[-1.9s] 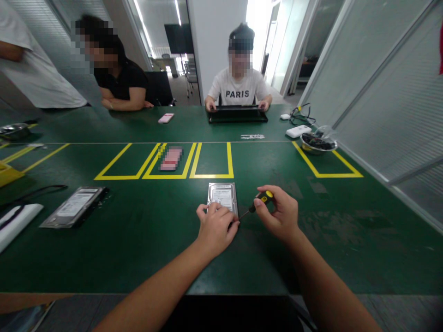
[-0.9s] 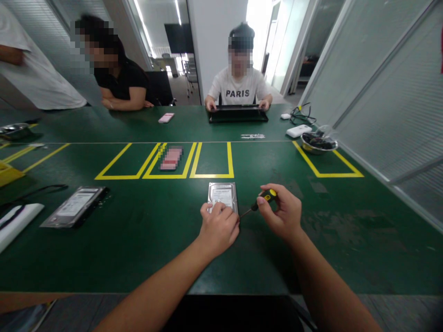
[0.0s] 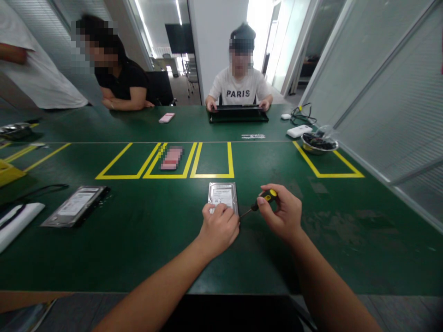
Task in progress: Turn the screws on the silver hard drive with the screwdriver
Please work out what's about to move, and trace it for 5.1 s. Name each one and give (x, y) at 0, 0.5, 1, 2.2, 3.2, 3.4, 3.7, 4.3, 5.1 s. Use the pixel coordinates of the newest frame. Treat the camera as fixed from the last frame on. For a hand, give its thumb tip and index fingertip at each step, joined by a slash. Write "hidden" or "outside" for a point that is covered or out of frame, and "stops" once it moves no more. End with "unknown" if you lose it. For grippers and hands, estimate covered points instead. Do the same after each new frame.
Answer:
black and yellow screwdriver: (259, 203) (259, 203) (259, 202) (268, 200) stops
right hand: (261, 200)/(262, 190) (261, 200)/(262, 189) (261, 200)/(263, 190) (272, 195)/(276, 184) (271, 196)/(274, 185) stops

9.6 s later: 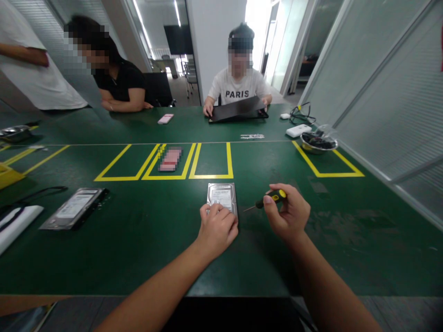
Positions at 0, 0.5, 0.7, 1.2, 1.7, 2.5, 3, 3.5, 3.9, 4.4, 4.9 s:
black and yellow screwdriver: (264, 202) (263, 202) (263, 202) (263, 201) (276, 193) (247, 216) (245, 216) (245, 218) (246, 217) (248, 215) (252, 216)
right hand: (267, 198)/(270, 189) (266, 198)/(269, 188) (266, 198)/(270, 188) (266, 198)/(268, 188) (269, 197)/(272, 187) (244, 221)/(239, 216) stops

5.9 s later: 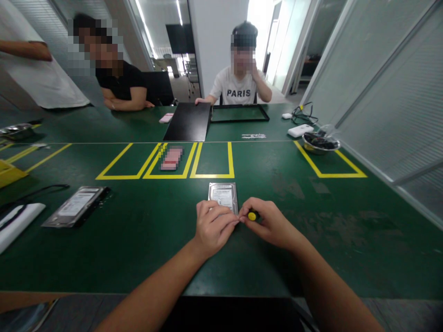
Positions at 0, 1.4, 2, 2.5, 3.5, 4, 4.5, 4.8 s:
black and yellow screwdriver: (255, 216) (256, 216) (255, 216) (255, 216) (257, 215) (257, 213) (256, 213) (263, 204)
right hand: (247, 221)/(244, 219) (246, 221)/(247, 220) (247, 221)/(247, 220) (247, 222)/(246, 220) (245, 218)/(248, 217) (244, 216)/(248, 215) (244, 215)/(249, 216) (251, 204)/(255, 205)

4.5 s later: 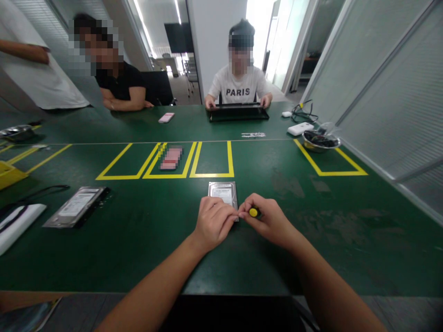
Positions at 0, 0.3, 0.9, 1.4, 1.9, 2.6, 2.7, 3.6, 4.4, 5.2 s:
black and yellow screwdriver: (255, 212) (262, 203) (267, 201) (267, 201) (266, 201) (265, 201) (264, 201) (263, 203) (263, 197) (255, 203)
right hand: (243, 214)/(248, 214) (250, 203)/(254, 203) (255, 199)/(259, 201) (255, 198)/(259, 201) (254, 199)/(258, 202) (253, 200)/(257, 202) (253, 199)/(256, 201) (253, 200)/(256, 202) (269, 191)/(261, 188) (256, 197)/(253, 196)

